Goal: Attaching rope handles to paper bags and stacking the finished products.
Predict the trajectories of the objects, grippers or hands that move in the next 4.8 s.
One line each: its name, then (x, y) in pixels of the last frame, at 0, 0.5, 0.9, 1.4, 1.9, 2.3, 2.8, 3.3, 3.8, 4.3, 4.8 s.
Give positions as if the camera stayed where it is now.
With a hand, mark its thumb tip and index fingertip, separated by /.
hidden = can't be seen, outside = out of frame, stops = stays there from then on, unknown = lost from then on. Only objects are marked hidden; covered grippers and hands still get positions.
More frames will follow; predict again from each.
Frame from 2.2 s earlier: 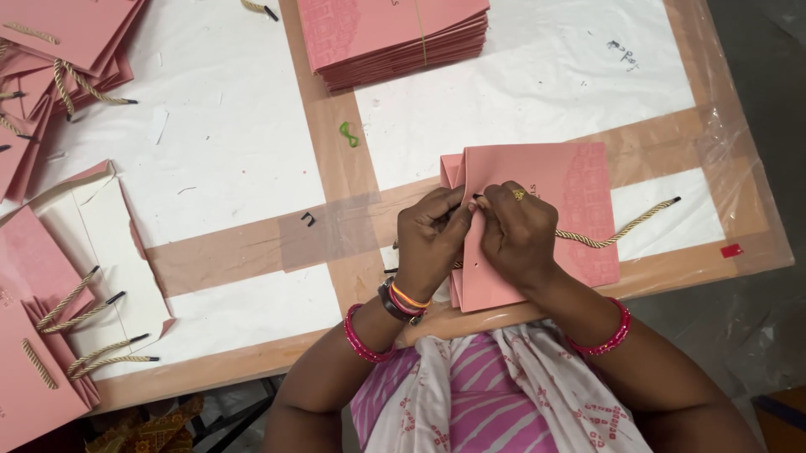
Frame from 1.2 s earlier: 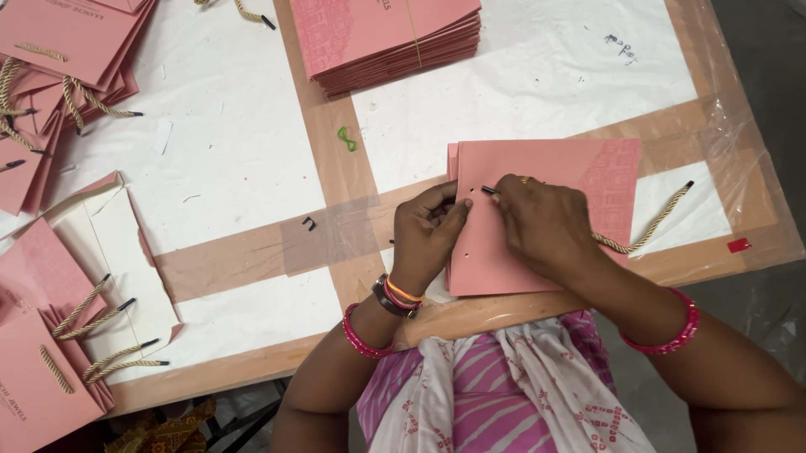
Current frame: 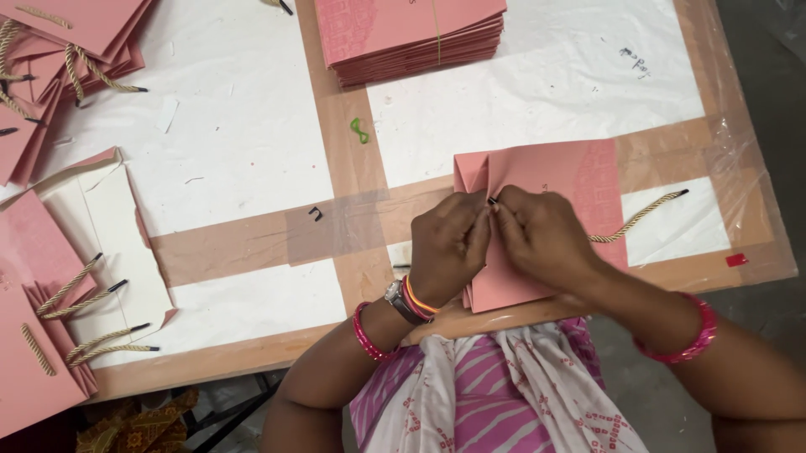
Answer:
pink paper bag: (544, 223) (549, 223) (547, 229) (520, 261) (533, 265) (541, 238) (543, 239) (544, 238) (547, 236) (545, 237) (549, 161)
gold rope handle with black tips: (598, 238) (633, 229) (644, 215) (577, 297) (520, 210) (536, 191) (537, 182) (537, 180) (541, 177) (533, 181) (503, 150)
left hand: (486, 211)/(487, 195) (469, 208)/(491, 178) (472, 206)/(487, 208) (475, 212)/(481, 204) (412, 155)/(418, 151) (434, 173)/(428, 168) (473, 209)/(478, 195) (456, 205)/(450, 178) (463, 241)/(453, 211) (468, 238)/(460, 213) (457, 213)/(455, 198)
right hand: (497, 210)/(505, 216) (503, 198)/(507, 195) (483, 237)/(463, 190) (509, 234)/(479, 205) (519, 219)/(528, 206) (514, 161)/(492, 134) (586, 229)/(584, 212) (544, 228)/(547, 215) (562, 262)/(529, 239) (541, 257)/(540, 246) (492, 217)/(491, 211)

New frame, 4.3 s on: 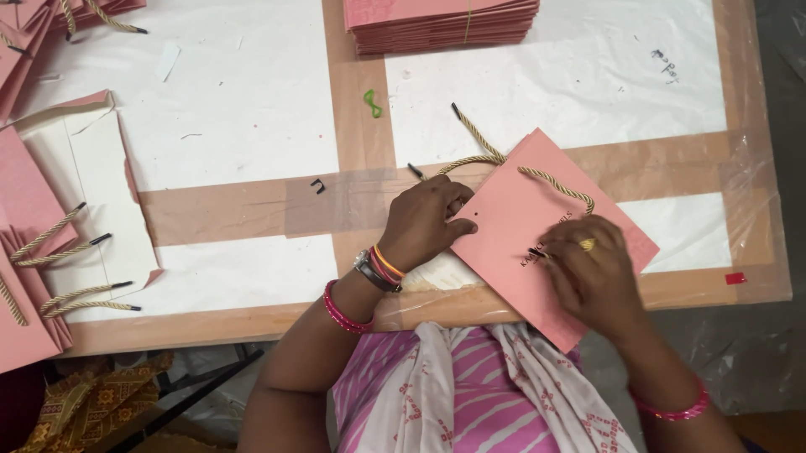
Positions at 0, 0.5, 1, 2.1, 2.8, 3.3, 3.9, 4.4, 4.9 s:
pink paper bag: (553, 238) (571, 161) (576, 181) (591, 167) (604, 161) (589, 155) (594, 155) (546, 149) (529, 161)
gold rope handle with black tips: (549, 179) (526, 143) (533, 152) (553, 164) (552, 171) (545, 167) (549, 175) (529, 149) (507, 141)
left hand: (474, 230)/(469, 204) (467, 204)/(467, 188) (485, 224)/(490, 211) (490, 225)/(495, 207) (487, 224)/(492, 213) (490, 230)/(495, 217) (486, 238)/(504, 215) (478, 217)/(481, 219) (456, 205)/(469, 191)
right hand: (547, 258)/(548, 247) (504, 212)/(505, 206) (507, 226)/(510, 226) (500, 227)/(511, 242) (499, 226)/(509, 234) (502, 228)/(513, 235) (506, 232)/(509, 228) (511, 212)/(503, 214) (479, 245)/(459, 185)

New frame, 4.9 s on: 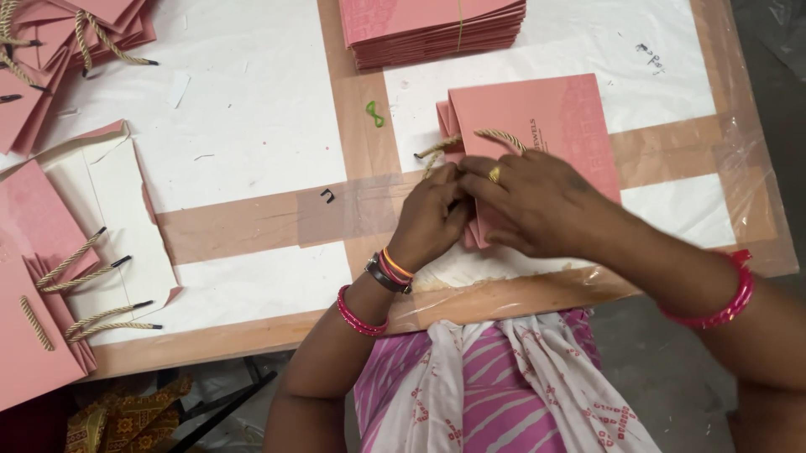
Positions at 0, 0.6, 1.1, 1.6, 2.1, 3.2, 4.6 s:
pink paper bag: (531, 156) (551, 152) (546, 163) (574, 182) (575, 188) (573, 189) (576, 176)
gold rope handle with black tips: (509, 138) (529, 131) (525, 136) (513, 156) (518, 179) (512, 184) (539, 183)
left hand: (464, 204)/(475, 190) (465, 201)/(476, 199) (471, 199)/(471, 197) (385, 155)/(391, 147) (477, 218)/(474, 196) (482, 198)/(479, 177) (523, 232)/(529, 211)
right hand: (489, 240)/(466, 182) (506, 251)/(475, 210) (509, 237)/(485, 208) (534, 233)/(508, 194) (510, 228)/(498, 181) (624, 191)/(683, 160) (536, 229)/(552, 220)

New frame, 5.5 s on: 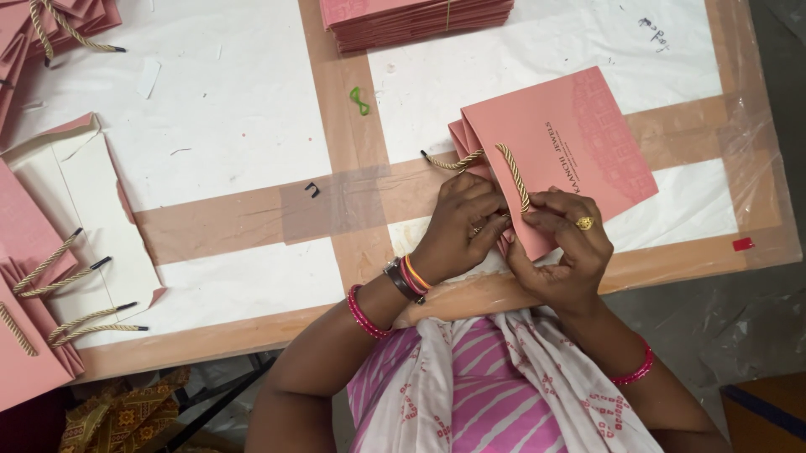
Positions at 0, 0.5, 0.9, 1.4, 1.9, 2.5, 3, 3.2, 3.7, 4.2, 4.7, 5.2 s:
pink paper bag: (558, 161) (533, 134) (568, 165) (526, 175) (531, 180) (516, 128) (348, 25) outside outside stops
gold rope handle with black tips: (515, 176) (469, 131) (431, 169) (422, 181) (404, 136) (408, 161) (296, 178) hidden hidden hidden hidden hidden
banded stack of pink paper bags: (417, 18) (417, 18) (417, 18) (417, 18) (417, 18) (417, 18) (417, 18) (417, 18) (417, 18) outside outside (565, 33)
left hand: (505, 223)/(509, 205) (420, 171)/(425, 121) (452, 199)/(448, 136) (395, 136)/(356, 95) (458, 191)/(425, 132) (445, 166)/(442, 124) (249, 87)/(268, 77) outside outside outside outside (463, 101)/(424, 93)
right hand: (511, 231)/(528, 213) (540, 215)/(561, 160) (697, 175)/(700, 179) (640, 148)/(681, 119) (604, 177)/(627, 140) (604, 110)/(590, 102) (596, 105)/(589, 107) (575, 111)/(573, 113) (574, 113)/(572, 116) (584, 103)/(582, 71) (598, 92)/(592, 68) (636, 77)/(587, 83)

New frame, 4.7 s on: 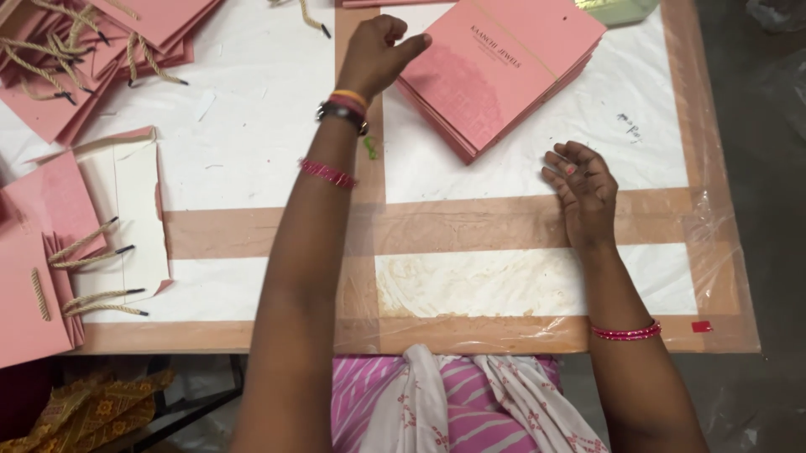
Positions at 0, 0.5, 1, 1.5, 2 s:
banded stack of pink paper bags: (499, 60) (510, 115) (525, 170) (552, 161) (541, 148)
left hand: (426, 40)/(404, 33) (454, 156)/(424, 145) (469, 220)/(447, 211) (469, 213)/(450, 135) (475, 216)/(455, 156)
right hand: (570, 165)/(570, 144) (607, 157)/(569, 157) (594, 190)/(566, 165) (581, 222)/(601, 180) (567, 196)/(576, 162)

